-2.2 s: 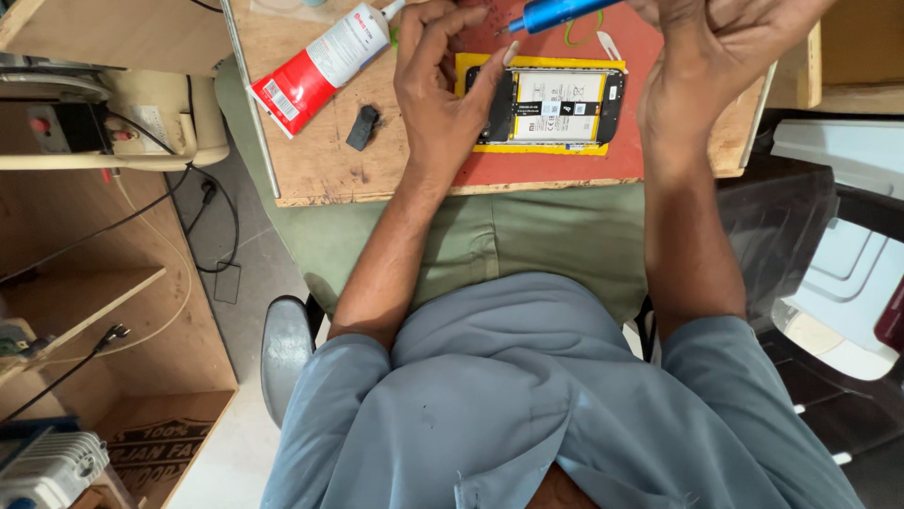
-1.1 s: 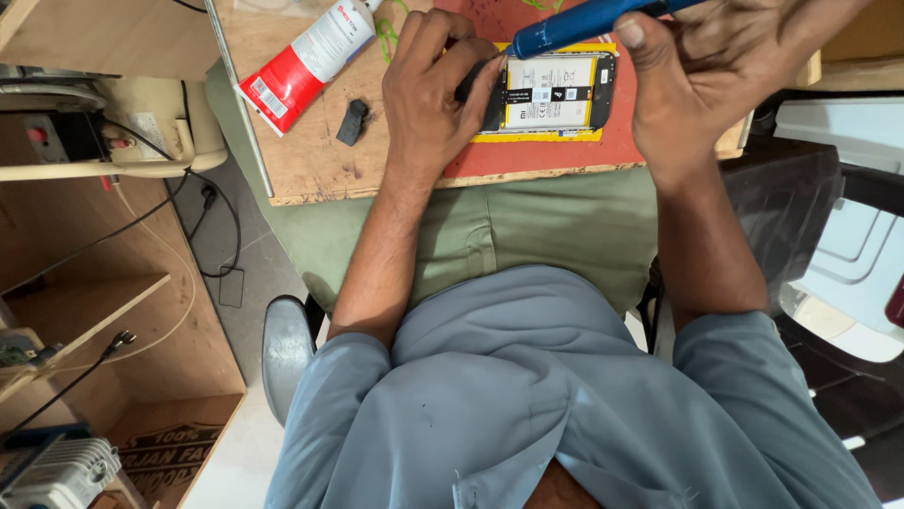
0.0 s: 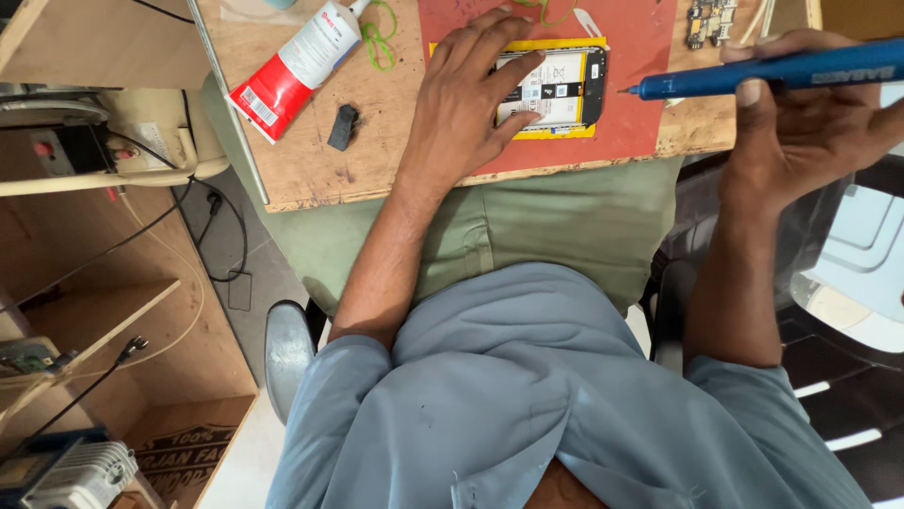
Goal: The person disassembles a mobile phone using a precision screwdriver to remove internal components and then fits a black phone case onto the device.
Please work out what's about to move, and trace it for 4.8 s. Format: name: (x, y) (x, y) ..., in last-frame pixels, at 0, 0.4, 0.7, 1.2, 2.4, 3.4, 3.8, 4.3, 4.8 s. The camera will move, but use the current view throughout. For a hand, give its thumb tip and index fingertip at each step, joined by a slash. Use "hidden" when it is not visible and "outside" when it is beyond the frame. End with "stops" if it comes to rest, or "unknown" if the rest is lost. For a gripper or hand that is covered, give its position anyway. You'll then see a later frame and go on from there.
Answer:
blue precision screwdriver: (770, 72) (765, 73) (745, 78) (729, 75) (765, 59) (689, 15) (696, 40) stops
left hand: (531, 120)/(535, 58) (526, 130)/(535, 66) (524, 128)/(532, 71) (522, 128)/(530, 72) (517, 146)/(535, 47) (521, 137)/(535, 40) (522, 138)/(532, 43) (517, 137)/(533, 49) (517, 138)/(536, 51)
right hand: (739, 76)/outside (717, 76)/(902, 39) (700, 81)/(859, 41) (682, 83)/(813, 44) (739, 44)/outside (653, 34)/outside (564, 154)/(580, 61) (553, 142)/(579, 42) (546, 143)/(593, 35)

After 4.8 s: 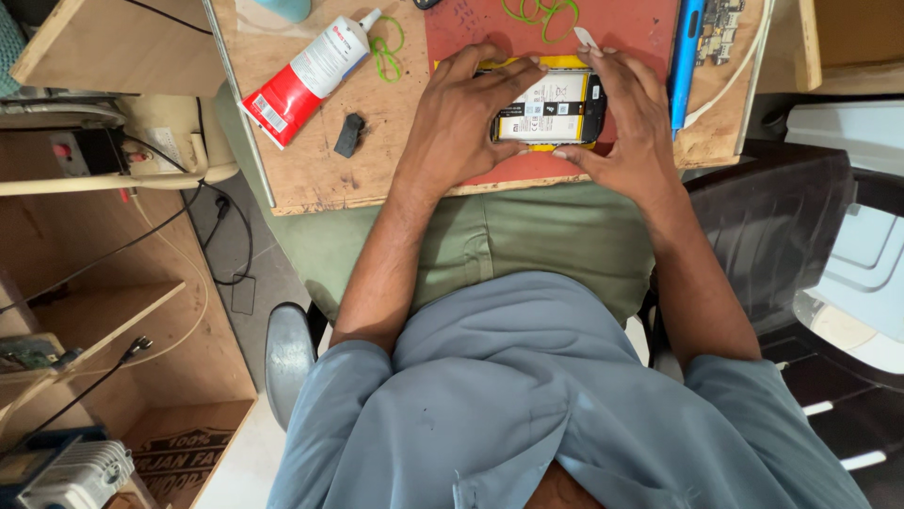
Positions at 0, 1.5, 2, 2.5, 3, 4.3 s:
mobile phone: (534, 107) (518, 111) (463, 104) stops
black phone back case: hidden hidden hidden outside (533, 252) (539, 87)
left hand: (520, 147)/(540, 65) (493, 105)/(481, 64) (473, 56)/(449, 13) (462, 13)/outside (434, 306)/(422, 349) (514, 142)/(522, 111)

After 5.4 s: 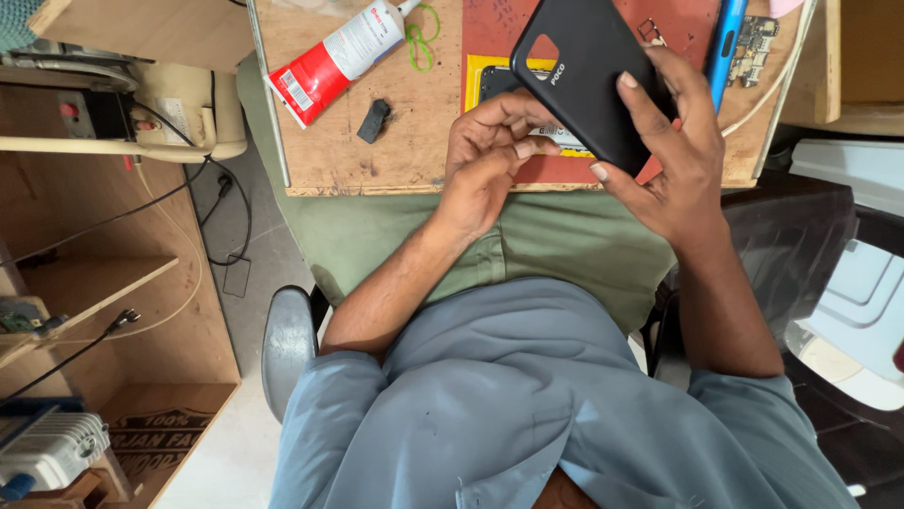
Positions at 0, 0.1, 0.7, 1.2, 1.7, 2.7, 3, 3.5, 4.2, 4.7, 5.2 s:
mobile phone: (530, 102) (530, 102) (530, 102) (530, 102) (530, 102) (557, 110) (557, 110) (566, 113) (566, 121) (593, 94) (595, 107)
black phone back case: (590, 78) (591, 77) (584, 78) (583, 79) (585, 80) (551, 106) (550, 105) (552, 108) (546, 109) (560, 77) (558, 95)
left hand: (525, 146)/(545, 114) (526, 146)/(547, 115) (528, 138)/(539, 111) (526, 144)/(559, 106) (525, 140)/(556, 90) (489, 112)/(469, 113) (487, 105)/(465, 118) (496, 83)/(462, 110) (492, 42)/(452, 44) (519, 94)/(538, 55) (528, 101)/(520, 85)
right hand: (588, 163)/(622, 86) (588, 160)/(620, 85) (581, 160)/(610, 87) (598, 159)/(607, 84) (595, 163)/(612, 85) (578, 165)/(559, 108) (577, 162)/(557, 109) (576, 165)/(554, 109) (567, 165)/(551, 104) (596, 116)/(593, 72) (604, 107)/(602, 91)

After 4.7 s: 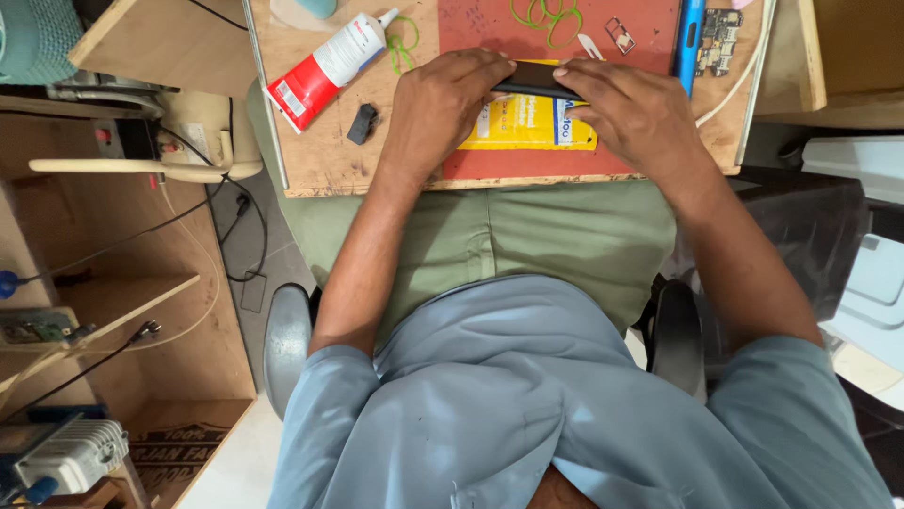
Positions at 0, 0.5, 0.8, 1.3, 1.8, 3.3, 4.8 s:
mobile phone: (534, 81) (533, 96) (555, 100) (581, 90) (551, 90) (537, 86) (500, 73)
black phone back case: (534, 78) (533, 95) (554, 100) (578, 88) (549, 90) (535, 82) (499, 74)
left hand: (497, 96)/(510, 59) (505, 101)/(496, 88) (544, 115)/(541, 91) (548, 110)/(550, 78) (545, 107)/(537, 91) (490, 82)/(479, 57) (455, 61)/(542, 19)
right hand: (573, 113)/(564, 71) (579, 104)/(574, 88) (568, 103)/(568, 83) (607, 108)/(633, 86) (590, 124)/(608, 70) (648, 99)/(630, 80) (543, 131)/(533, 126)

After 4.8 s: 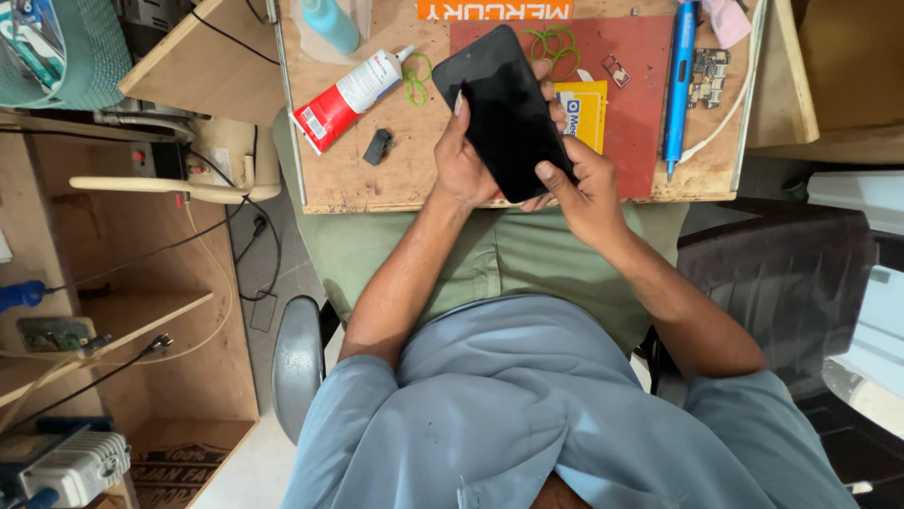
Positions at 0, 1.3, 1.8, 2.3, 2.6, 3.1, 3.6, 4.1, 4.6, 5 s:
mobile phone: (503, 113) (513, 131) (548, 194) (533, 209) (514, 202) (515, 207) (505, 160) (495, 134) (391, 71) (505, 140)
black phone back case: (503, 113) (513, 131) (548, 194) (533, 209) (514, 202) (515, 207) (505, 160) (495, 134) (391, 71) (506, 137)
left hand: (463, 102)/(541, 67) (526, 129)/(521, 98) (539, 173)/(548, 155) (512, 185)/(521, 179) (514, 189)/(510, 175) (516, 176)/(504, 157) (506, 129)/(490, 112) (489, 116)/(488, 102) (379, 60)/(371, 50) (488, 117)/(483, 93)
right hand: (542, 164)/(533, 159) (540, 123)/(548, 101) (573, 182)/(565, 166) (552, 199)/(540, 181) (535, 195)/(534, 172) (521, 199)/(517, 175) (512, 148)/(504, 127) (517, 121)/(514, 104) (394, 47)/(385, 31) (520, 119)/(509, 104)

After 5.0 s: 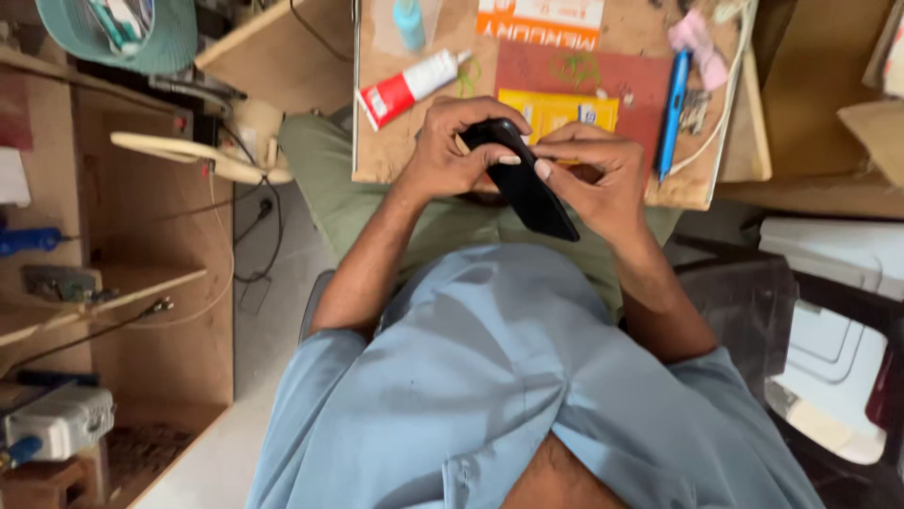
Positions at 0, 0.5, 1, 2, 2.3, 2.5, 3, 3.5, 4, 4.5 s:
mobile phone: (521, 180) (565, 238) (576, 257) (582, 244) (584, 241) (582, 228) (583, 219) (581, 222) (579, 224) (576, 238)
black phone back case: (524, 177) (567, 236) (580, 255) (583, 243) (584, 239) (583, 226) (587, 217) (585, 220) (583, 222) (580, 237)
left hand: (515, 153)/(519, 129) (570, 216)/(571, 195) (578, 239)/(580, 219) (591, 252)/(588, 233) (597, 251)/(594, 232) (598, 238)/(593, 220) (593, 198)/(591, 175) (593, 203)/(591, 181) (592, 206)/(588, 186) (596, 220)/(598, 201)
right hand: (543, 166)/(537, 148) (581, 227)/(579, 208) (583, 254)/(587, 233) (594, 276)/(600, 249) (589, 264)/(597, 251) (592, 250)/(602, 235) (589, 245)/(621, 224) (588, 244)/(618, 229) (606, 251)/(605, 227) (598, 250)/(593, 244)

